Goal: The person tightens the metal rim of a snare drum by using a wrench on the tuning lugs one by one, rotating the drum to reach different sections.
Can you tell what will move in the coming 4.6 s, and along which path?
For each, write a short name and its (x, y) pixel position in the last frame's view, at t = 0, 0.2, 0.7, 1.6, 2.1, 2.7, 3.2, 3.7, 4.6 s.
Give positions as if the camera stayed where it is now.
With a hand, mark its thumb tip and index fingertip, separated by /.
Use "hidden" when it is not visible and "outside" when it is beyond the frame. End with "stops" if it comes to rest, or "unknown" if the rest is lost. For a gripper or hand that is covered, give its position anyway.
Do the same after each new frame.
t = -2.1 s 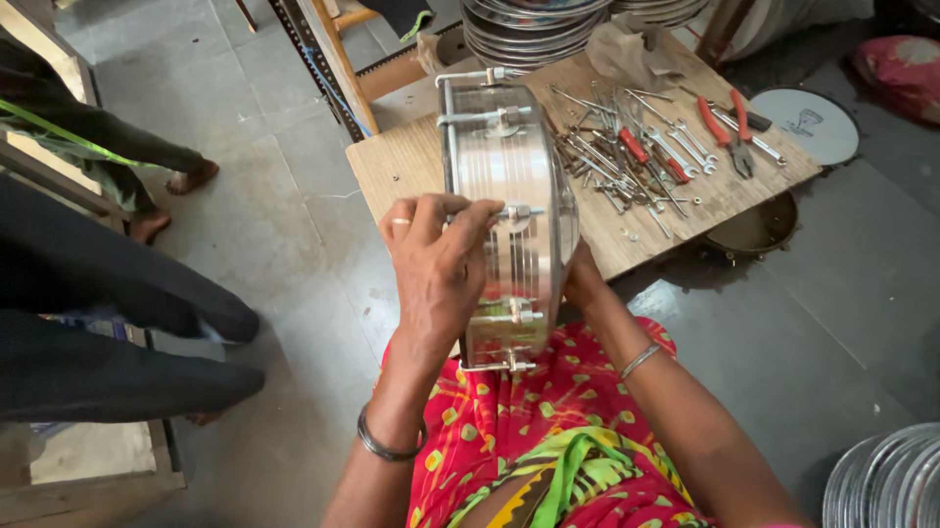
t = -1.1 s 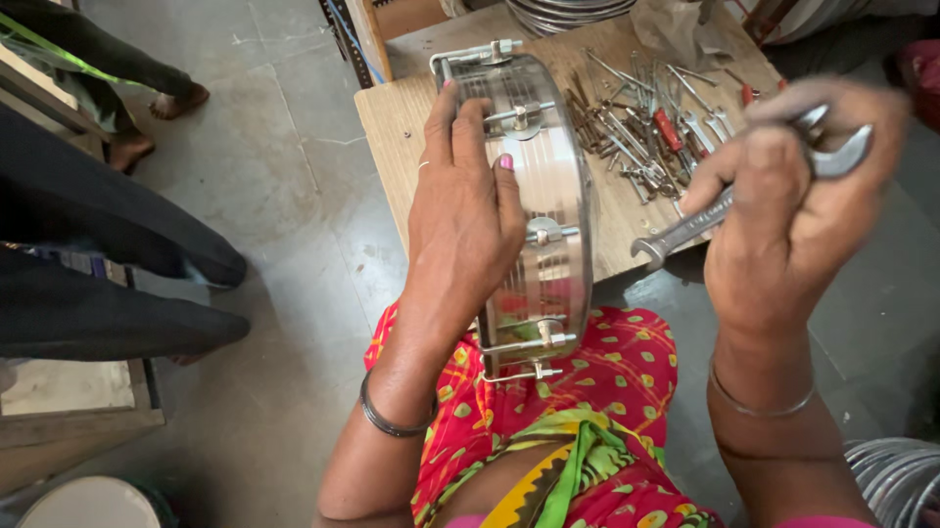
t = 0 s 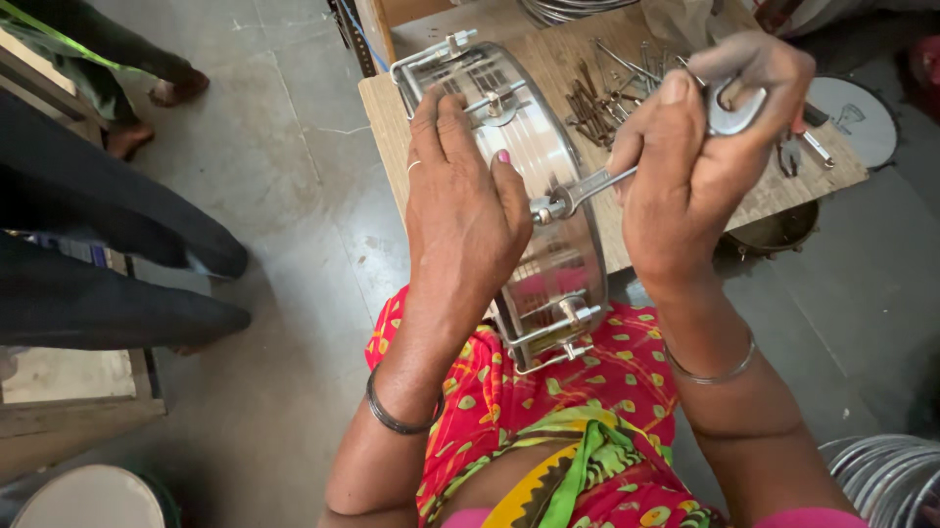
chrome snare drum: (517, 205) (530, 207) (540, 218) (545, 225) (545, 226) (546, 228) (549, 234) (544, 245) (540, 244)
steel open-end wrench: (646, 158) (617, 142) (664, 243) (629, 217) (651, 270) (683, 202) (685, 157) (605, 168) (600, 163)
left hand: (495, 162)/(449, 94) (514, 180)/(474, 105) (528, 190)/(502, 119) (542, 227)/(522, 153) (542, 227)/(519, 152) (541, 245)/(529, 170) (545, 279)/(549, 209) (536, 313)/(541, 250) (532, 315)/(535, 250)
right hand: (682, 80)/(703, 84) (625, 47)/(627, 45) (678, 182)/(691, 168) (619, 151)/(623, 131) (670, 228)/(703, 203) (684, 125)/(687, 111) (717, 78)/(756, 53) (580, 104)/(588, 78) (577, 106)/(591, 67)

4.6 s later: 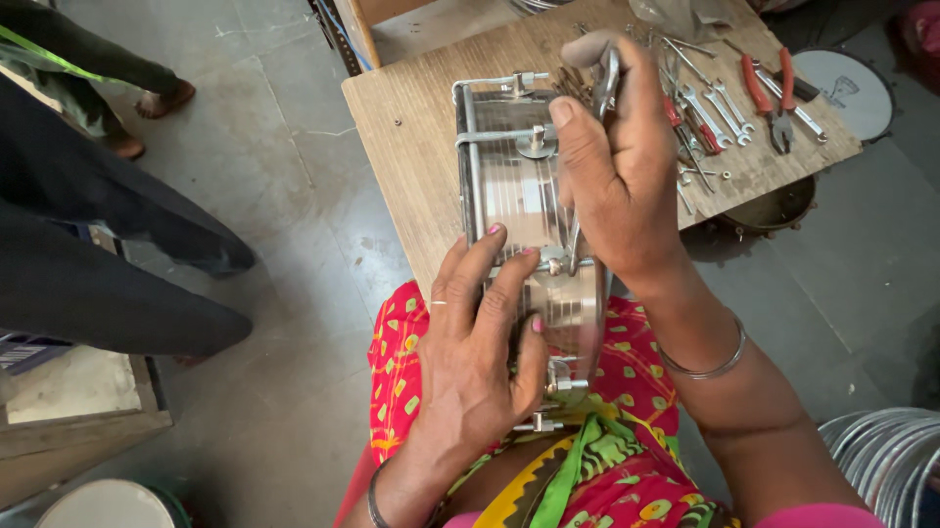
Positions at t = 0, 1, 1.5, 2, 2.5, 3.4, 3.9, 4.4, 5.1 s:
chrome snare drum: (532, 246) (530, 252) (540, 269) (539, 262) (528, 220) (551, 208) (534, 223) (542, 224) (548, 229)
steel open-end wrench: (590, 158) (568, 186) (675, 243) hidden hidden (750, 178) (777, 192) (675, 205) (750, 233)
left hand: (528, 320)/(527, 254) (542, 310)/(530, 247) (502, 204)/(474, 113) (527, 169)/(502, 150) (494, 188)/(486, 179) (558, 110)/(545, 34) (510, 112)/(506, 54) (536, 143)/(532, 78) (538, 152)/(534, 79)
right hand: (563, 99)/(576, 56) (536, 157)/(548, 103) (688, 189)/(685, 165) (535, 322)/(519, 316) (531, 244)/(502, 250) (759, 135)/(742, 142) (811, 143)/(844, 104) (688, 176)/(738, 139) (791, 179)/(846, 149)

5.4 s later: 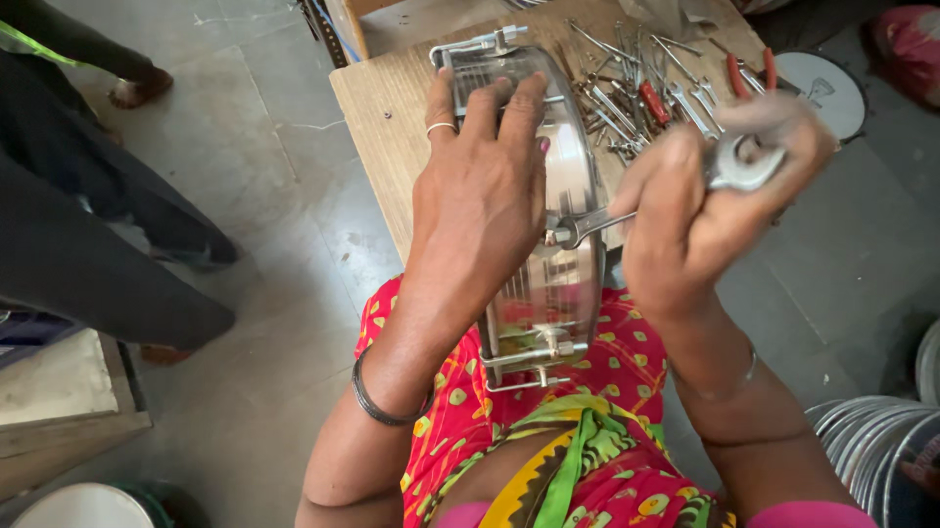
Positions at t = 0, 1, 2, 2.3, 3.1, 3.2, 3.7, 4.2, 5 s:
chrome snare drum: (540, 214) (551, 219) (504, 231) (508, 247) (503, 207) (500, 213) (497, 192) (543, 209) (547, 202)
steel open-end wrench: (664, 198) (680, 198) hidden hidden hidden hidden (596, 214) (780, 201) (683, 222)
left hand: (531, 152)/(533, 71) (533, 153)/(548, 69) (486, 156)/(471, 134) (491, 212)/(487, 199) (497, 205)/(503, 186) (497, 199)/(495, 189) (457, 121)/(430, 39) (528, 172)/(525, 84) (552, 175)/(554, 80)
right hand: (690, 145)/(730, 128) (698, 150)/(744, 136) (549, 301)/(540, 316) (532, 292)/(517, 303) (563, 214)/(542, 220) (572, 204)/(549, 198) (604, 178)/(597, 159) (835, 157)/(892, 102) (703, 180)/(737, 170)

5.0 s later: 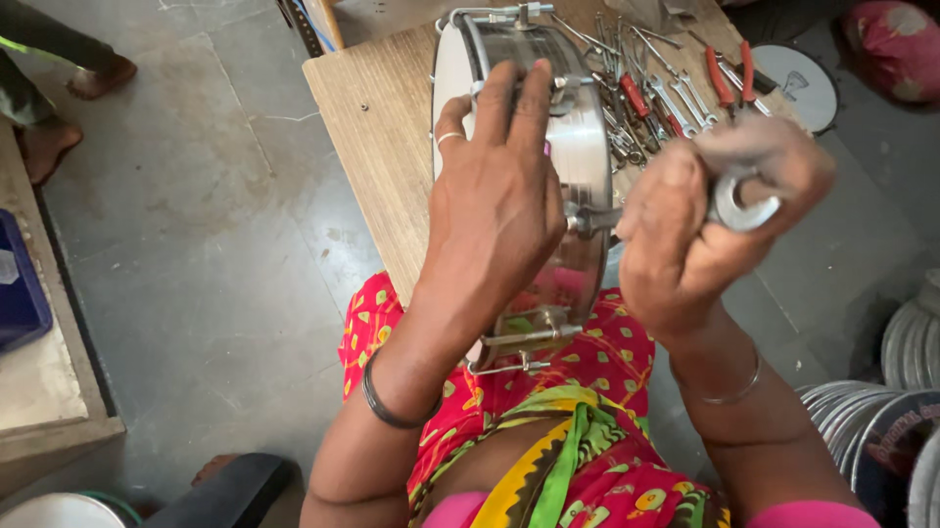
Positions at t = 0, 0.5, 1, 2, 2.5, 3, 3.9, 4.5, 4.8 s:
chrome snare drum: (532, 191) (527, 189) (518, 184) (529, 192) (542, 196) (549, 220) (514, 200) (530, 234) (532, 245)
steel open-end wrench: (673, 210) (680, 224) (668, 194) (667, 193) (687, 191) (827, 232) (646, 151) (635, 141) (631, 187)
left hand: (536, 162)/(537, 61) (525, 141)/(525, 50) (533, 153)/(528, 57) (541, 151)/(541, 60) (559, 149)/(552, 52) (553, 181)/(558, 128) (524, 221)/(542, 148) (538, 220)/(551, 168) (536, 121)/(512, 58)
right hand: (693, 166)/(728, 155) (731, 196)/(792, 176) (695, 136)/(702, 143) (679, 138)/(707, 122) (695, 137)/(728, 122) (871, 204)/(935, 159) (653, 93)/(689, 79) (632, 70)/(661, 58) (619, 145)/(650, 113)

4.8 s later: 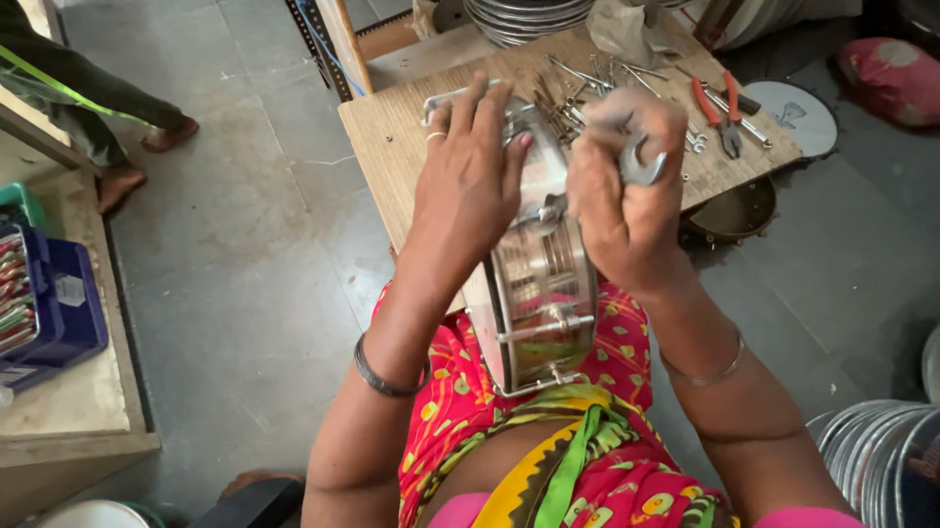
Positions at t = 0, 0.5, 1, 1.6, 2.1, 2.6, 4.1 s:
chrome snare drum: (523, 243) (519, 252) (511, 278) (502, 213) (504, 178) (452, 148) (531, 167)
steel open-end wrench: (599, 183) (633, 305) hidden hidden hidden hidden hidden
left hand: (524, 136)/(502, 86) (492, 147)/(476, 128) (501, 178)/(486, 151) (455, 202)/(446, 181) (456, 175)/(440, 155) (467, 140)/(452, 119) (532, 151)/(506, 112)
right hand: (588, 149)/(609, 120) (628, 263)/(618, 268) (533, 346)/(519, 356) (526, 238)/(510, 252) (576, 206)/(568, 198) (604, 151)/(609, 134) (638, 204)/(642, 202)

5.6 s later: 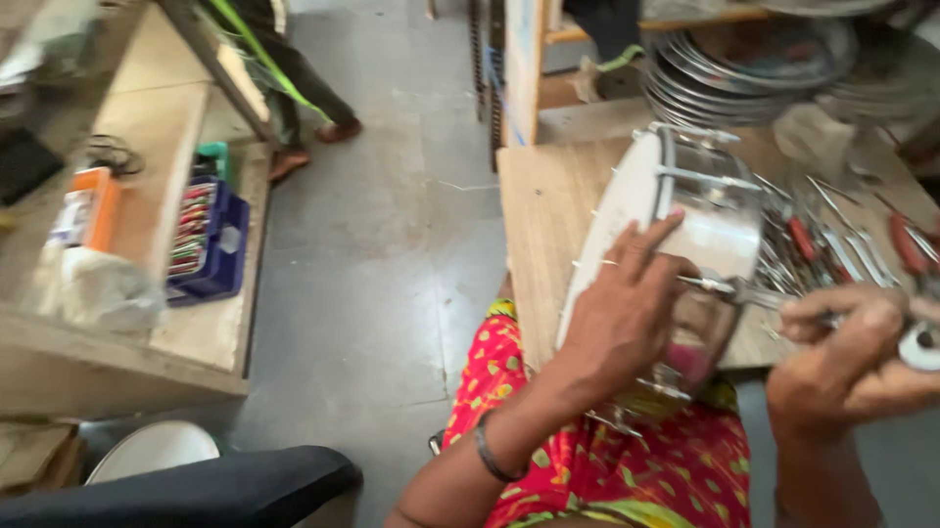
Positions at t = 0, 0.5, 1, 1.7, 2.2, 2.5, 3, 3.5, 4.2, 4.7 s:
chrome snare drum: (668, 276) (694, 286) (691, 286) (686, 293) (680, 291) (642, 293) (653, 289) (670, 297) (671, 317) (668, 308)
steel open-end wrench: (830, 315) (837, 274) (845, 345) (835, 370) (767, 302) (737, 292) (872, 244) (803, 259) (771, 233) (806, 279)
left hand: (667, 292)/(689, 266) (691, 319)/(709, 299) (671, 330)/(690, 308) (664, 342)/(689, 318) (666, 326)/(668, 287) (645, 259)/(642, 202) (639, 271)/(643, 222) (669, 299)/(683, 245) (664, 309)/(679, 280) (655, 314)/(677, 285)
right hand: (868, 310)/(871, 289) (884, 213)/(891, 202) (893, 319)/(927, 301) (877, 358)/(935, 347) (790, 240)/(786, 224) (745, 233)/(738, 213) (937, 205)/outside (831, 226)/(871, 204) (817, 175)/(817, 166) (855, 217)/(881, 186)

